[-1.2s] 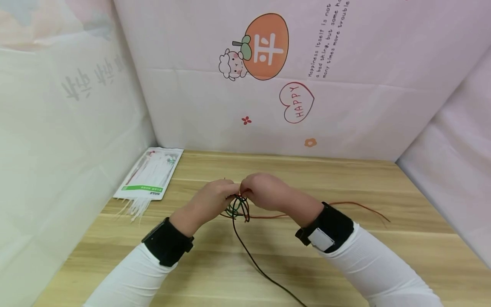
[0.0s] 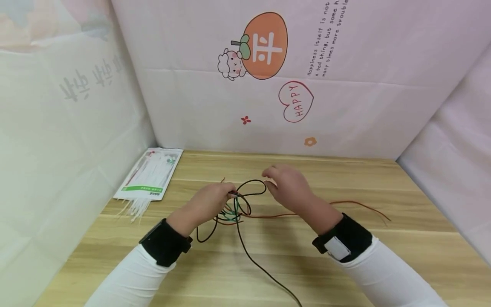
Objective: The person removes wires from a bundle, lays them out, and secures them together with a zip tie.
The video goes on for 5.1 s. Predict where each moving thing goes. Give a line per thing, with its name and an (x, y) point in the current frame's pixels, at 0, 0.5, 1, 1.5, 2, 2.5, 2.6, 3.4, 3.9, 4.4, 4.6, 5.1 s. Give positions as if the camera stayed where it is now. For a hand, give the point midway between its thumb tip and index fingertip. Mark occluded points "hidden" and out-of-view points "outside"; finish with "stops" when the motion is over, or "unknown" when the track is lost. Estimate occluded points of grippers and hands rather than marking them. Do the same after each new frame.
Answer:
black wire: (252, 181) (255, 176) (261, 180) (262, 189) (257, 183) (259, 168) (261, 166) (286, 168) (286, 181) (287, 183) (289, 182) (296, 176)
black wire: (215, 223) (217, 224) (213, 223) (203, 220) (198, 214) (185, 216) (186, 217) (196, 225) (203, 221) (199, 223) (195, 220) (211, 211)
short red wire: (226, 222) (230, 222) (228, 223) (230, 198) (228, 192) (221, 190) (222, 189) (227, 191) (221, 200) (214, 201) (213, 202) (218, 190)
coiled green wire: (231, 213) (236, 214) (232, 213) (223, 210) (217, 207) (209, 205) (208, 205) (214, 210) (209, 214) (207, 213) (203, 214) (203, 214)
left hand: (240, 198) (242, 198) (239, 199) (228, 196) (224, 190) (222, 188) (220, 189) (222, 195) (219, 198) (214, 201) (213, 201) (221, 198)
right hand: (267, 183) (259, 192) (272, 190) (289, 189) (295, 181) (291, 159) (291, 159) (317, 161) (313, 178) (311, 183) (314, 181) (320, 174)

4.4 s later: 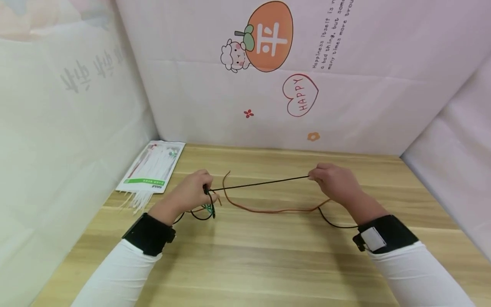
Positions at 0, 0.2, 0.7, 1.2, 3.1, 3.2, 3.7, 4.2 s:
black wire: (290, 178) (292, 178) (299, 172) (299, 175) (340, 185) (340, 185) (341, 187) (337, 177)
black wire: (200, 217) (197, 214) (213, 205) (205, 200) (181, 205) (163, 201) stops
short red wire: (216, 195) (215, 197) (219, 185) (209, 190) hidden hidden (158, 202) (158, 202)
coiled green wire: (209, 208) (205, 209) (205, 208) (207, 190) hidden (161, 201) stops
left hand: (216, 196) (215, 195) (222, 193) (213, 197) (188, 180) (212, 179) (269, 196) (239, 173)
right hand: (315, 179) (317, 177) (324, 170) (322, 173) (373, 172) (372, 172) (375, 176) (381, 182)

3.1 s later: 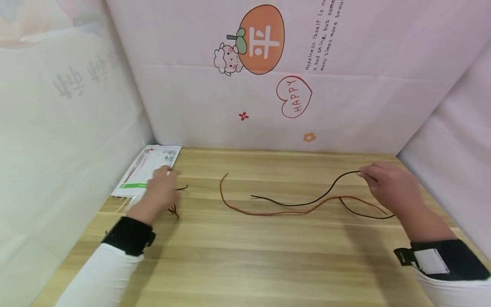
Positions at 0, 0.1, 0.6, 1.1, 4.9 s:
black wire: (334, 185) (334, 185) (346, 186) (342, 180) (297, 206)
black wire: (173, 208) (159, 205) stops
left hand: (182, 184) (207, 181) (264, 198) (234, 175) (176, 171)
right hand: (365, 172) (365, 172) (367, 176) (375, 182) (403, 190)

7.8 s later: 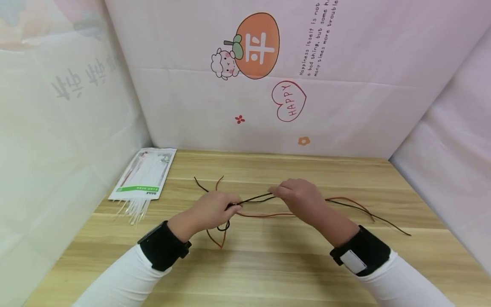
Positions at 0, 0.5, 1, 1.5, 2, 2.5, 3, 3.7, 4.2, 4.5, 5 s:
black wire: (232, 206) (237, 210) (240, 205) (233, 207) (227, 197) (237, 195) (247, 190) (247, 188) (250, 190) (249, 193) (249, 197)
short red wire: (224, 235) (213, 238) (231, 225) (234, 218) (213, 222) (205, 220) (193, 212) (171, 209) (161, 214) (153, 217) (146, 221)
left hand: (244, 212) (246, 217) (242, 214) (235, 214) (224, 209) (219, 210) (201, 205) (177, 202) (168, 209) (162, 213) (157, 214)
right hand: (278, 192) (272, 200) (283, 191) (296, 187) (311, 183) (322, 178) (330, 180) (332, 180) (338, 179) (344, 183) (344, 188)

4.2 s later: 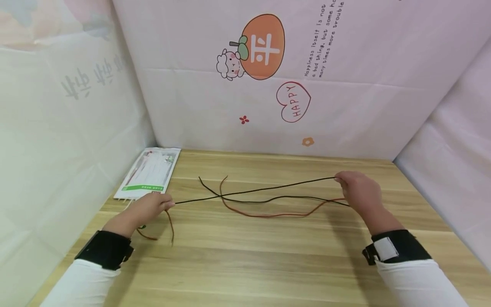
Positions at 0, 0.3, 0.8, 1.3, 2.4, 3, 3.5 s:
black wire: (255, 190) (252, 194) (255, 201) (279, 198) (300, 190) (294, 190) (301, 204)
short red wire: (166, 212) (159, 216) (151, 220) stops
left hand: (174, 208) (167, 212) (162, 213) (176, 197) (195, 189) (198, 191) (180, 185)
right hand: (343, 180) (348, 184) (348, 189) (368, 188) (376, 197) (371, 206) (371, 195)

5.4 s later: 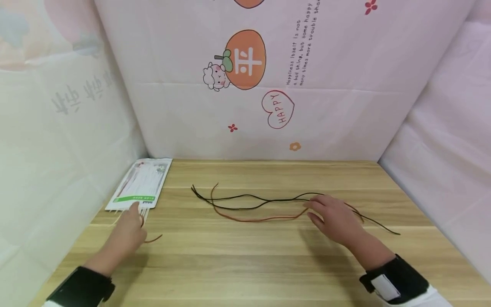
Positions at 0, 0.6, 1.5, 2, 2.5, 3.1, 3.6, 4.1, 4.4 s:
short red wire: (144, 230) (212, 198) (247, 209) (248, 212) (245, 211) (252, 200) (258, 195) (263, 191) (266, 196)
coiled green wire: hidden hidden hidden (221, 232) (204, 269) stops
left hand: (149, 212) (228, 189) (253, 200) (252, 222) (246, 221) (231, 208) (221, 206) (225, 194) (231, 194)
right hand: (311, 210) (275, 207) (260, 206) (271, 200) (284, 195) (296, 195) (307, 188) (311, 190) (310, 195)

